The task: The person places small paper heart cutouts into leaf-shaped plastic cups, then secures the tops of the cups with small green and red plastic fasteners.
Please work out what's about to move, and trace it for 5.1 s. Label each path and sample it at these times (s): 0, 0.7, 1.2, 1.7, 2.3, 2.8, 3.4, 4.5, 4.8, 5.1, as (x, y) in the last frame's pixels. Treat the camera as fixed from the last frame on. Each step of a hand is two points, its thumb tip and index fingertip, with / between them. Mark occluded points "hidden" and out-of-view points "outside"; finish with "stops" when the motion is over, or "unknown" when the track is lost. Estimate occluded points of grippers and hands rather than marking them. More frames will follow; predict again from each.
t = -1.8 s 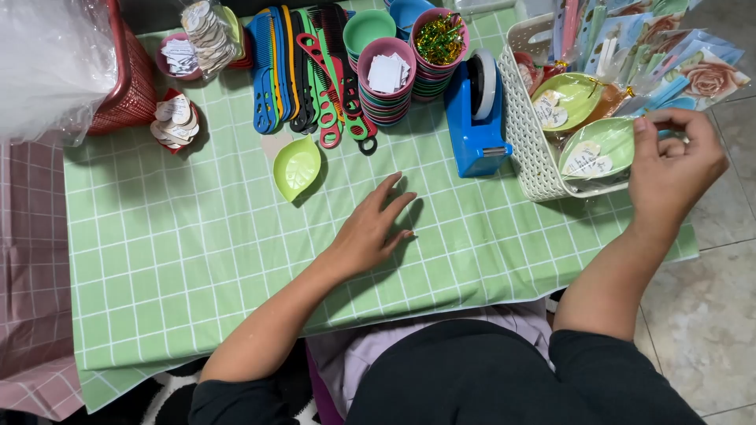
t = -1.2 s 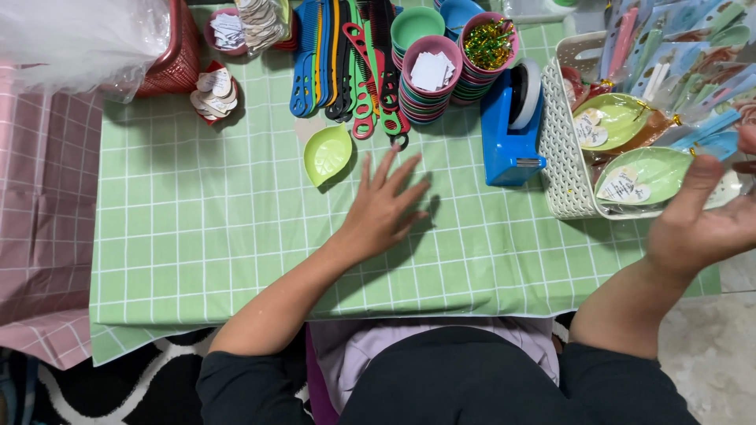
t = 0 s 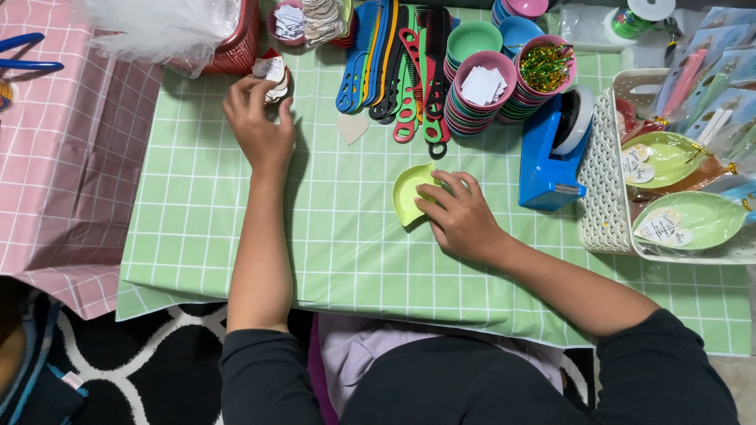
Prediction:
light green leaf-shaped plastic cup: (415, 194) (411, 188) (413, 179) stops
paper heart cutout with writing: (352, 128) (351, 122) (406, 144) (419, 161) (420, 164) (418, 163) (421, 166) (415, 183) stops
small clear plastic bag: hidden hidden hidden hidden hidden hidden hidden hidden (162, 39) (135, 21)
left hand: (293, 102)/(280, 90) (343, 132)/(342, 132) (390, 147)/(378, 124) (410, 161)/(408, 147) (404, 152)/(400, 155) (401, 156)/(404, 146) (401, 160)/(408, 156) (267, 90)/(252, 78) (181, 43)/(183, 46) (99, 17)/(102, 33)
right hand: (430, 209)/(418, 204) (430, 195)/(419, 199) (436, 187)/(422, 185) (441, 172)/(444, 147) (430, 166)/(431, 151) (431, 164)/(431, 151) (430, 168)/(430, 151) (437, 175)/(435, 172) (434, 182)/(433, 177) (435, 184)/(433, 179)

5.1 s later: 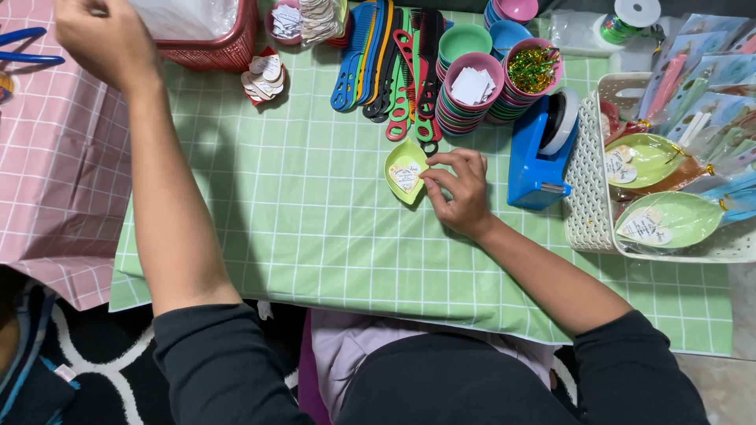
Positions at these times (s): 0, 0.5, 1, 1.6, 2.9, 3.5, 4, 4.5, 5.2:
small clear plastic bag: (136, 14) (187, 42) (405, 153) (401, 187) (397, 227) (399, 230) (352, 201) stops
left hand: (101, 9)/(103, 25) (162, 35)/(175, 53) (378, 148)/(384, 135) (389, 163)/(397, 129) (405, 196)/(397, 191) (396, 205)/(393, 206) (351, 153)/(348, 161) (344, 147)/(352, 150) (348, 147)/(356, 149)
right hand: (425, 178)/(424, 174) (429, 175)/(424, 179) (436, 179)/(448, 147) (430, 189)/(418, 168) (420, 196)/(426, 200) (427, 196)/(434, 206) (438, 161)/(434, 157) (439, 191)/(436, 184) (430, 145)/(431, 143)

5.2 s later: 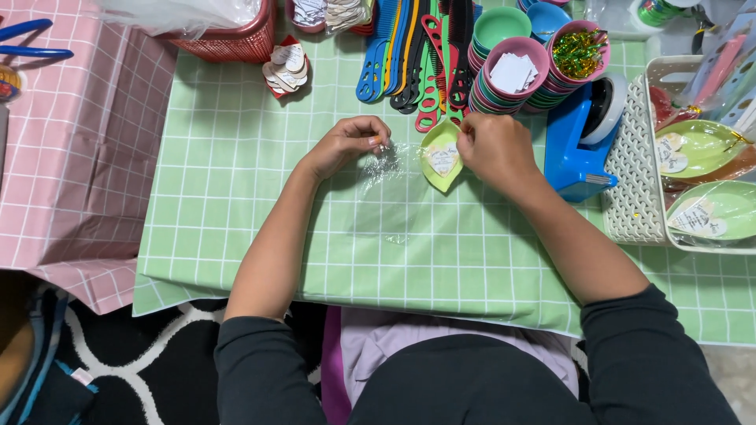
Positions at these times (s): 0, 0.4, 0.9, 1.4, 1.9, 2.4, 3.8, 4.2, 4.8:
light green leaf-shaped plastic cup: (442, 156) (455, 108) (438, 124) (429, 138) (430, 144) (426, 171) (434, 147) stops
paper heart cutout with writing: (441, 158) (452, 112) (436, 132) (429, 144) (430, 152) (425, 175) (432, 151) (425, 150) (431, 154)
small clear plastic bag: (385, 192) (412, 203) (417, 184) (418, 186) (422, 174) (417, 187) (429, 163) (426, 156) (433, 157)
left hand: (382, 141)/(388, 143) (402, 158)/(405, 159) (413, 156)/(411, 147) (407, 139)/(402, 133) (418, 113)/(413, 111) (426, 136)/(422, 130) (415, 136)/(418, 104) (414, 133)/(415, 104) (422, 136)/(425, 115)
right hand: (463, 137)/(463, 135) (481, 94)/(487, 96) (467, 109)/(467, 105) (451, 121)/(452, 115) (456, 120)/(448, 108) (437, 132)/(434, 130) (455, 107)/(456, 106) (444, 116)/(447, 103) (447, 106)/(449, 105)

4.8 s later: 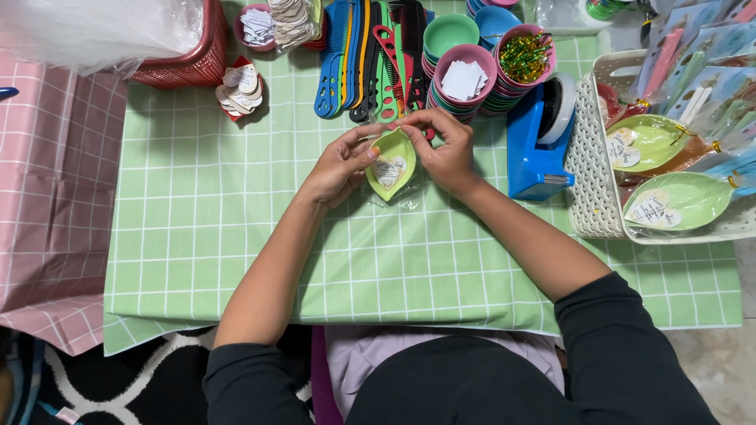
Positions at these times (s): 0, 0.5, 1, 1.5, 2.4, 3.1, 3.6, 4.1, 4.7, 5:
light green leaf-shaped plastic cup: (390, 164) (390, 167) (393, 162) (386, 164) (393, 175) (386, 163) (383, 174) (381, 177) (381, 192) (382, 195)
paper heart cutout with writing: (389, 170) (390, 175) (391, 168) (384, 170) (393, 179) (386, 169) (384, 181) (379, 184) (380, 198) (380, 201)
left hand: (380, 151)/(383, 129) (380, 145)/(385, 131) (373, 137)/(383, 128) (377, 131)/(385, 123) (380, 136)/(387, 120) (369, 134)/(367, 126) (348, 122)/(351, 118) (387, 139)/(382, 130) (395, 151)/(394, 139) (398, 156)/(397, 144)
right hand: (398, 123)/(399, 121) (395, 126)/(398, 127) (395, 127)/(395, 119) (400, 125)/(401, 127) (394, 136)/(388, 143) (399, 127)/(414, 93) (391, 132)/(390, 137) (396, 132)/(388, 138) (410, 131)/(412, 134) (407, 135)/(414, 146)

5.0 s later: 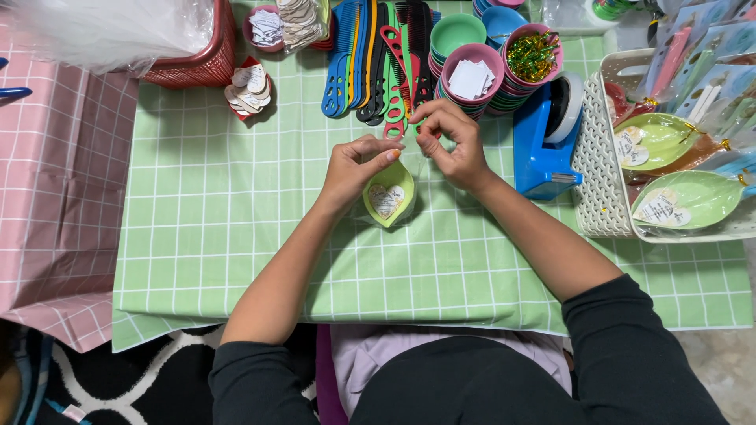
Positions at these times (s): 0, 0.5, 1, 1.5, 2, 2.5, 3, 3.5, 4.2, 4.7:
light green leaf-shaped plastic cup: (389, 194) (385, 186) (395, 188) (417, 196) (406, 195) (407, 192) (414, 194) (411, 199) (412, 213) (409, 201)
paper heart cutout with writing: (386, 199) (383, 191) (395, 193) (420, 206) (416, 203) (411, 199) hidden hidden (413, 222) (409, 210)
small clear plastic bag: (390, 182) (388, 175) (395, 180) (414, 191) (405, 189) (404, 189) (413, 193) (410, 196) (413, 208) (410, 197)
left hand: (404, 155)/(403, 143) (397, 148)/(394, 139) (401, 148)/(397, 143) (406, 160)/(406, 158) (389, 146)/(389, 135) (401, 151)/(399, 147) (398, 150)/(398, 145) (398, 152)/(391, 134) (403, 184)/(400, 179) (406, 164)/(407, 182)
right hand: (414, 134)/(420, 145) (431, 127)/(412, 136) (420, 134)/(401, 151) (412, 143)/(407, 163) (395, 161)/(398, 164) (411, 149)/(407, 161) (403, 157)/(409, 163) (399, 162)/(402, 169) (394, 176)/(382, 180) (399, 160)/(394, 153)

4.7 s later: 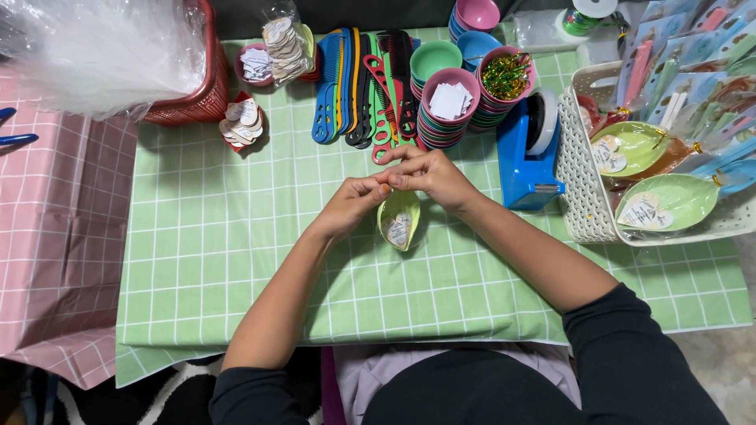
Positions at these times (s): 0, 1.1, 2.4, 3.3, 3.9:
light green leaf-shaped plastic cup: (398, 218) (387, 223) (388, 216) (387, 207) (387, 205)
paper heart cutout with writing: (398, 228) (387, 231) (388, 226) (389, 216) (389, 216)
small clear plastic bag: (398, 215) (387, 218) (387, 210) (386, 201) (386, 201)
left hand: (392, 184)/(395, 200) (387, 189)/(393, 186) (380, 187)/(391, 185) (374, 172)/(378, 169) (377, 171)/(380, 167)
right hand: (385, 181)/(380, 174) (385, 178)/(378, 173) (501, 78)/(498, 74) (386, 169)/(380, 170) (383, 176)/(377, 174)

